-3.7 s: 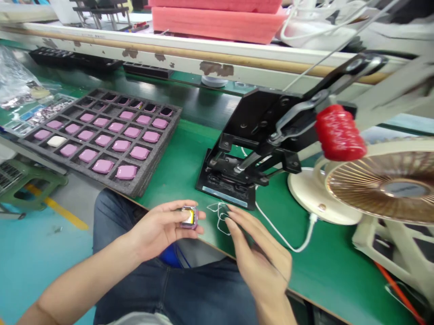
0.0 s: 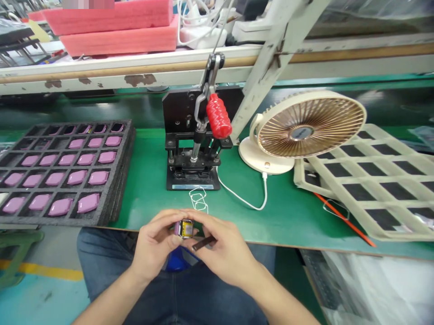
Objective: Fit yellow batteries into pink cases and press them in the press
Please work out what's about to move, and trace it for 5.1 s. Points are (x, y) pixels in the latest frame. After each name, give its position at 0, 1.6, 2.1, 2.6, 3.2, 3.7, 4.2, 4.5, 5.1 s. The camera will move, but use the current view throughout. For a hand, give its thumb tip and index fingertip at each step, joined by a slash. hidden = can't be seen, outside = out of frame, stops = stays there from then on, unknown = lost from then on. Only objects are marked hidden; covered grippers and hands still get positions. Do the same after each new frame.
pink case with yellow battery: (184, 228) hidden (244, 302) (240, 298) (181, 266) (179, 243) (180, 245) stops
pink case lid: hidden hidden hidden hidden (199, 261) (196, 243) (183, 244) stops
black tweezers: (203, 243) hidden hidden hidden (218, 300) (222, 276) (207, 284) (199, 292) (196, 271)

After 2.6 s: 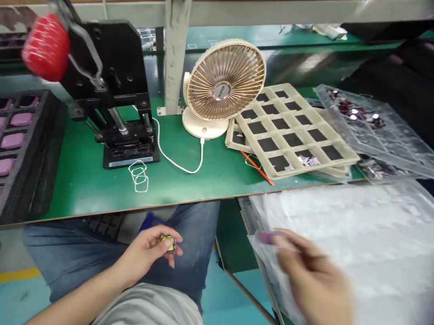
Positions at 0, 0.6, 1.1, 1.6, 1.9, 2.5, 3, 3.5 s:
pink case with yellow battery: (168, 243) (115, 233) (102, 214) (102, 216) (102, 217) (103, 217) (118, 210) (125, 165)
pink case lid: hidden (135, 225) (121, 210) (105, 214) (105, 215) (104, 214) (118, 208) (125, 164)
black tweezers: hidden (146, 250) (136, 232) (120, 242) (116, 250) (119, 234) (137, 197) hidden
left hand: (173, 237)/(179, 237) (123, 229)/(132, 234) (91, 212)/(107, 191) (100, 229)/(100, 203) (103, 230)/(94, 205) (97, 216)/(94, 207) (110, 211)/(116, 204) (123, 167)/(129, 163)

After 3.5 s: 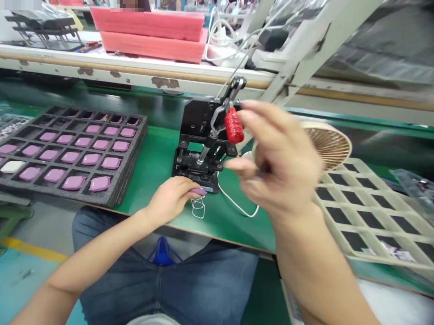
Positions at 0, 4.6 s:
left hand: (196, 193)/(202, 191) (145, 122)/(140, 117)
right hand: (232, 155)/(235, 124) (259, 205)/(239, 210)

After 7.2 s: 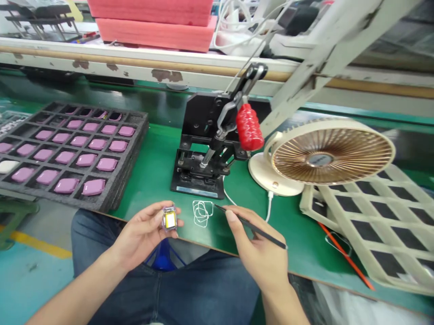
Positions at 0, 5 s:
pink case with yellow battery: (170, 218) (142, 211)
left hand: (165, 214)/(171, 205) (140, 204)/(149, 199)

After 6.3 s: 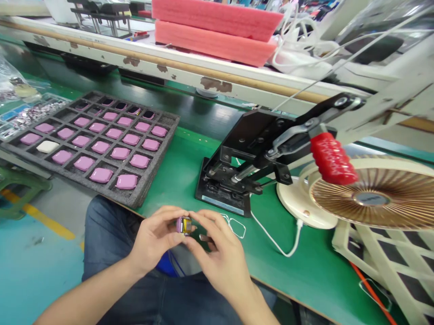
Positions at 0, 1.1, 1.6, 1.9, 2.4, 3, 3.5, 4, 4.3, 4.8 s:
pink case with yellow battery: (184, 225) hidden hidden hidden outside (228, 277) (218, 269) (215, 271) (212, 258) (217, 268)
pink case lid: hidden hidden hidden hidden outside (254, 281) (226, 272) (220, 271) (215, 257) (218, 265)
black tweezers: (205, 238) hidden hidden hidden outside outside outside outside (231, 321) (236, 315)

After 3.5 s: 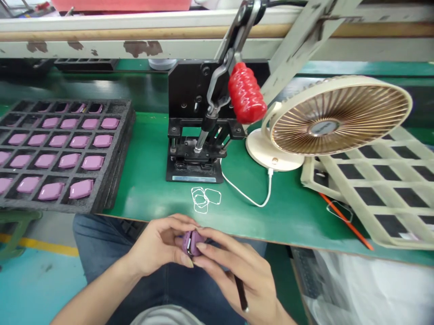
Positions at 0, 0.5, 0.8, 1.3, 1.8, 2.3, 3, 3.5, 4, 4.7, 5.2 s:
pink case with yellow battery: (188, 243) (186, 245) (184, 233) (187, 242) (192, 241) (188, 249) (183, 251) (187, 243) (187, 236) (194, 185) (173, 179)
pink case lid: (197, 242) (190, 244) (186, 231) (187, 239) (193, 238) (189, 246) (183, 249) (188, 240) (188, 234) (195, 184) (173, 178)
black tweezers: (241, 292) (227, 303) (206, 284) (208, 278) (224, 259) (213, 253) (209, 250) (212, 263) (213, 264) hidden hidden
press lever with red handle: (246, 93) (246, 93) (246, 93) (246, 93) (246, 93) (246, 93) (246, 93) (246, 93) (246, 93) (231, 109) outside
left hand: (194, 273)/(191, 229) (194, 270)/(185, 228) (187, 245)/(185, 217) (182, 238)/(180, 226) (193, 252)/(193, 224) (187, 247)/(190, 238) (183, 258)/(184, 241) (181, 252)/(184, 225) (187, 235)/(188, 224) (201, 189)/(201, 183) (177, 180)/(179, 172)
right hand: (203, 257)/(199, 248) (201, 259)/(192, 248) (197, 251)/(187, 236) (191, 245)/(186, 241) (197, 242)/(195, 247) (197, 236)/(188, 263) (193, 237)/(198, 272) (186, 251)/(198, 262) (192, 241)/(195, 246) (218, 121)/(214, 83) unknown

